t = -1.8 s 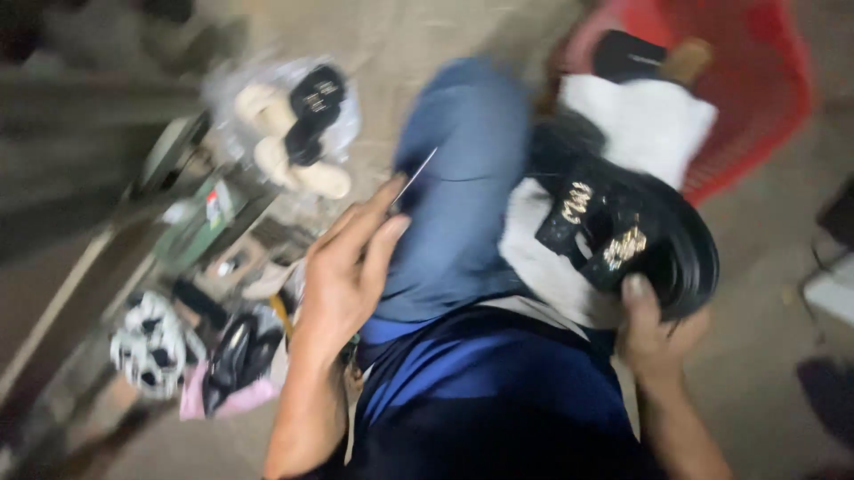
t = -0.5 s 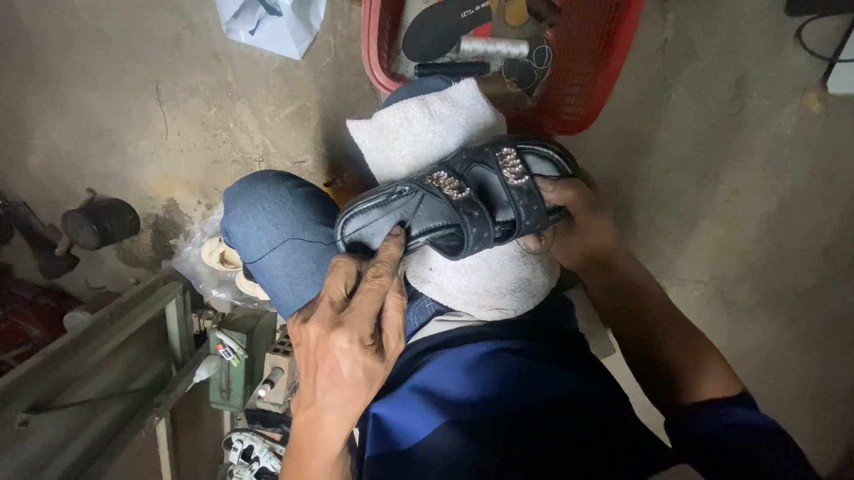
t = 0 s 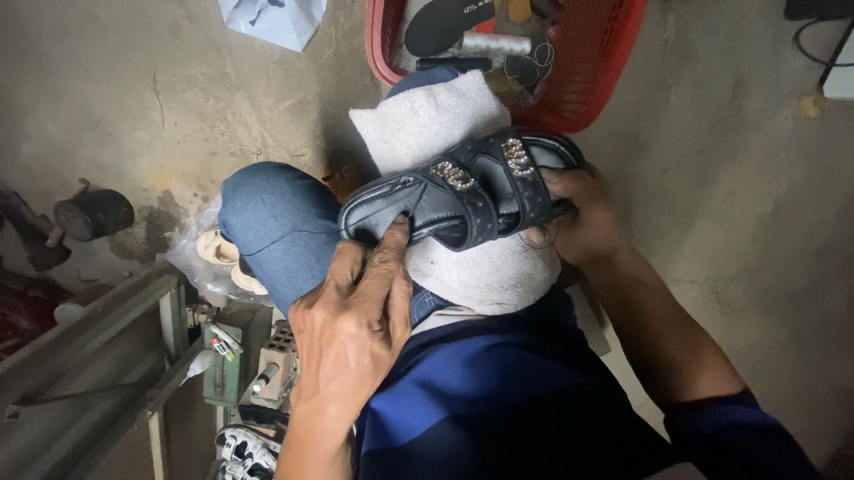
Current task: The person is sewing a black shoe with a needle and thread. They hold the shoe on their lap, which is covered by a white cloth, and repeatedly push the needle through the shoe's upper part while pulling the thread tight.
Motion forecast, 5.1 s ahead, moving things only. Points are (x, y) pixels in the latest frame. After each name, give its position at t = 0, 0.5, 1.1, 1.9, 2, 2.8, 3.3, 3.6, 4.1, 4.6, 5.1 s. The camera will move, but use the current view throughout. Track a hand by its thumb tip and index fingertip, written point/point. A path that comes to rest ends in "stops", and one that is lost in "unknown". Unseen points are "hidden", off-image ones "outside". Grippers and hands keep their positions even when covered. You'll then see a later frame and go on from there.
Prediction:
black sandal with metal ornaments: (464, 195) (414, 253) (401, 273) (379, 291) (381, 294) (386, 278) (387, 289) (385, 296) (385, 281) (388, 286) (404, 300)
sewing awl needle: (415, 208) (350, 255) (368, 259) (339, 276) (340, 280) (354, 284) (345, 297) (340, 307) (350, 301) (306, 310) (310, 300)
black thread: (287, 235) (287, 235) (287, 235) (287, 235) (447, 194) (455, 206) (447, 203) (446, 207) (437, 200) (432, 223) (436, 218)
left hand: (395, 262)/(398, 218) (340, 292)/(346, 255) (357, 283)/(362, 250) (340, 299)/(344, 268) (346, 299)/(346, 271) (365, 294)/(358, 274) (367, 297)/(334, 291) (366, 301)/(324, 312) (371, 299)/(330, 302) (326, 306)/(297, 313) (323, 306)/(304, 315)
right hand: (520, 237)/(535, 188) (445, 307)/(437, 234) (413, 300)/(430, 254) (422, 227)/(419, 219) (427, 253)/(424, 247) (416, 263)/(398, 242) (417, 269)/(392, 236) (417, 279)/(386, 236) (418, 272)/(369, 235) (458, 288)/(434, 280) (339, 279)/(339, 267)

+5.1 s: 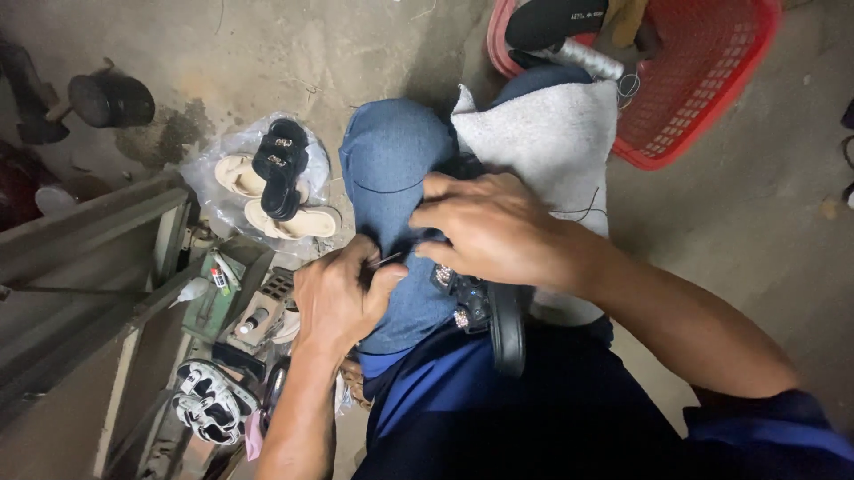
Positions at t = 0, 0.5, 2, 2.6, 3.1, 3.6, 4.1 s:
black sandal with metal ornaments: (483, 283) (488, 286) (525, 245) (553, 231) (566, 231) (533, 228) (482, 242)
sewing awl needle: (387, 260) (392, 248) hidden (490, 243) (537, 223) hidden hidden
black thread: (574, 211) (569, 211) (412, 194) (548, 212) (549, 201) (560, 206) (570, 211)
left hand: (408, 270)/(370, 273) (411, 256)/(394, 247) (457, 240)/(439, 259) (521, 212)/(516, 207) (523, 201)/(544, 187) (410, 315)/(396, 323) (307, 326)/(288, 365)
right hand: (425, 245)/(423, 233) (429, 239)/(435, 242) (576, 306)/(580, 252) (625, 223)/(605, 223) (640, 218)/(610, 226) (612, 248)/(583, 236) (718, 144)/(709, 153)

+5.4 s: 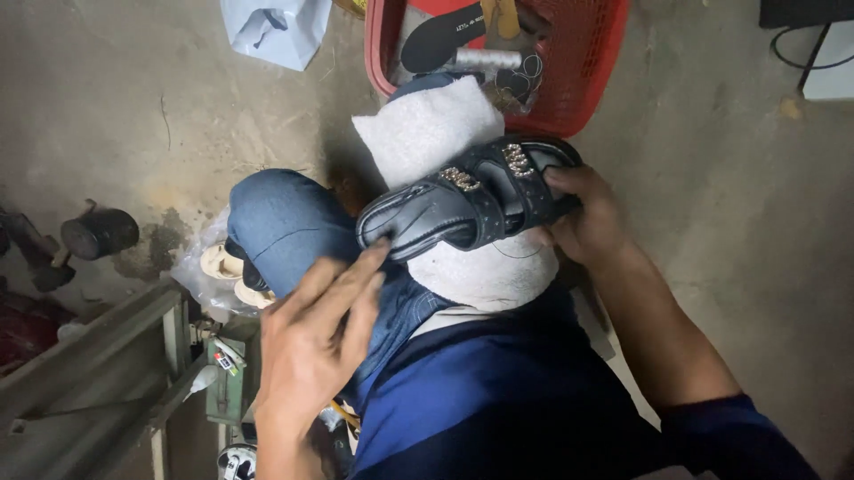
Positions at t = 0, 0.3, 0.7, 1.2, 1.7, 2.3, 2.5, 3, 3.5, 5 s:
black sandal with metal ornaments: (470, 197) (475, 194) (477, 193) (472, 190) (452, 214) (395, 272) (392, 267) (376, 278) (349, 312) (387, 284)
sewing awl needle: (406, 224) (417, 192) (428, 210) (427, 198) (392, 238) (361, 272) (360, 265) (340, 269) hidden (360, 294)
black thread: (296, 233) (296, 233) (296, 233) (296, 233) (296, 233) (296, 233) (296, 233) (296, 233) (296, 233) (457, 211)
left hand: (374, 282)/(380, 248) (389, 234)/(398, 201) (407, 255)/(415, 217) (408, 247)/(414, 202) (384, 265)/(388, 230) (357, 296)/(355, 273) (358, 288)/(358, 262) (345, 281)/(352, 266) (318, 302)/(328, 292) (362, 308)/(366, 299)
right hand: (557, 174)/(526, 181) (522, 222)/(553, 180) (521, 220)/(555, 173) (522, 212)/(545, 173) (517, 233)/(504, 233) (414, 301)/(427, 246) (416, 294)/(428, 237) (406, 313)/(395, 263) (411, 237)/(410, 212) (435, 280)/(409, 241)

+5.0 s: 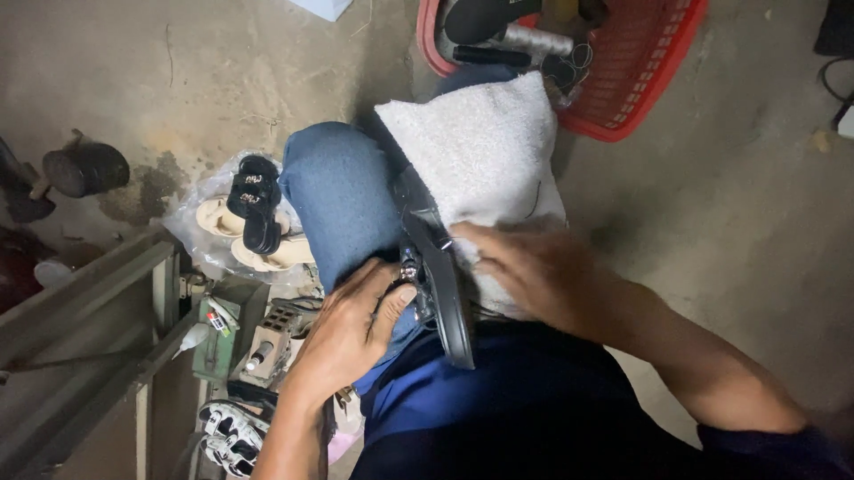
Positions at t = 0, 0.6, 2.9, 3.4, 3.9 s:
sewing awl needle: (404, 273) (402, 283) (340, 266) (334, 276) (333, 277)
black thread: (536, 203) (536, 205) (498, 214) (506, 220) (500, 224)
left hand: (409, 290)/(406, 279) (419, 291)/(391, 288) (346, 281)/(330, 276) (321, 298)/(326, 285) (333, 298)/(322, 287)

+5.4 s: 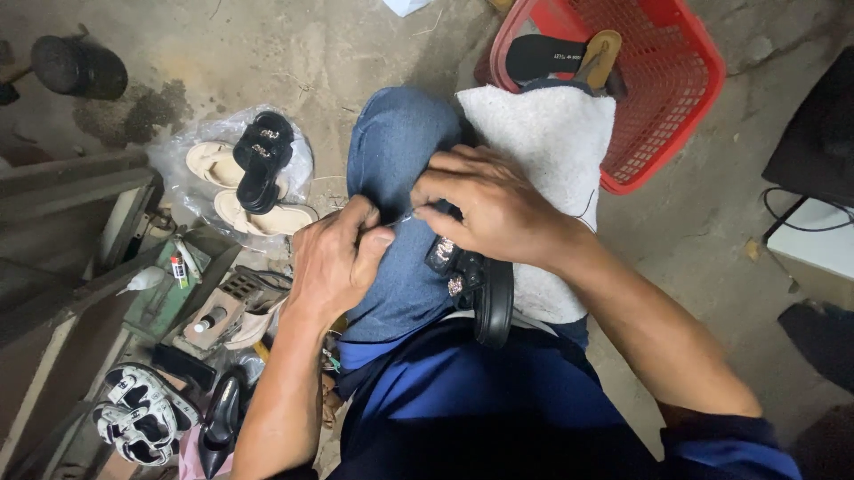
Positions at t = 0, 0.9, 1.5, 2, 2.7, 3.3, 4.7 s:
black sandal with metal ornaments: (475, 264) (481, 235) (538, 232) (545, 232) (539, 219) (519, 232) (533, 239)
sewing awl needle: (398, 220) hidden hidden (492, 228) (446, 272) (448, 288) (446, 281)
black thread: (582, 211) (564, 214) (498, 206) (515, 233) (500, 223) (491, 235) (493, 236)
left hand: (394, 231)/(369, 236) (409, 254)/(392, 273) (471, 197)/(461, 197) (476, 205)/(517, 181) (467, 241)/(470, 216) (468, 265)/(471, 256) (466, 260)/(465, 250)
right hand: (423, 216)/(429, 208) (485, 300)/(516, 214) (597, 242)/(591, 225) (602, 231)/(590, 205) (600, 223)/(578, 205) (496, 193)/(521, 171) (532, 201)/(531, 198)

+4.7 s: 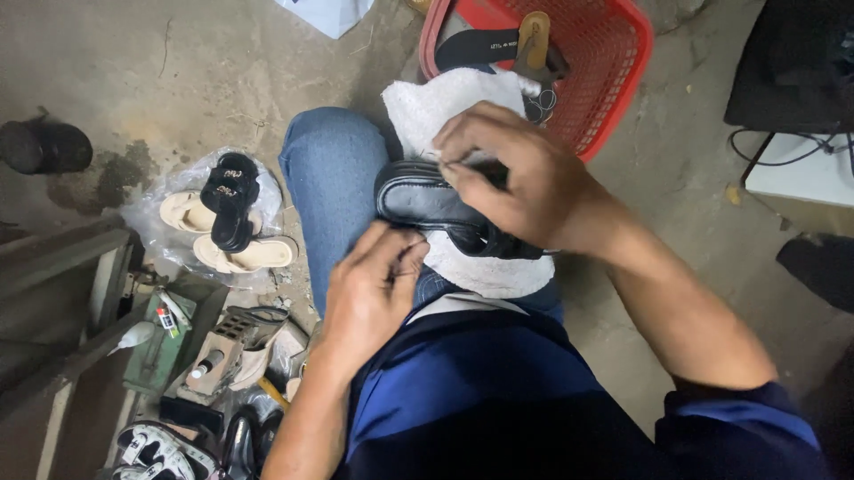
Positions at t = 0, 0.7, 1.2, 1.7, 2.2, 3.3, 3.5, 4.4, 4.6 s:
black sandal with metal ornaments: (456, 211) (445, 219) (445, 219) (445, 219) (445, 219) (445, 219) (445, 219) (433, 216) (429, 222)
sewing awl needle: (403, 275) (414, 242) (421, 220) (425, 266) hidden (368, 217) (369, 211) (421, 260) hidden
black thread: (434, 220) (458, 216) (448, 208) (445, 210) (442, 212) (432, 208) (434, 210) (392, 202) (373, 206)
left hand: (418, 251)/(416, 241) (437, 235)/(433, 249) (411, 221)/(417, 200) (450, 270)/(450, 257) (418, 228)/(418, 229) (395, 198)/(399, 197) (393, 195)/(395, 196) (439, 264)/(446, 254) (435, 253)/(439, 242)
right hand: (455, 177)/(452, 174) (412, 283)/(406, 277) (399, 293)/(390, 285) (418, 204)/(408, 197) (478, 206)/(468, 164) (472, 207)/(469, 200) (479, 211)/(475, 210) (304, 97)/(298, 90) (302, 138)/(291, 132)

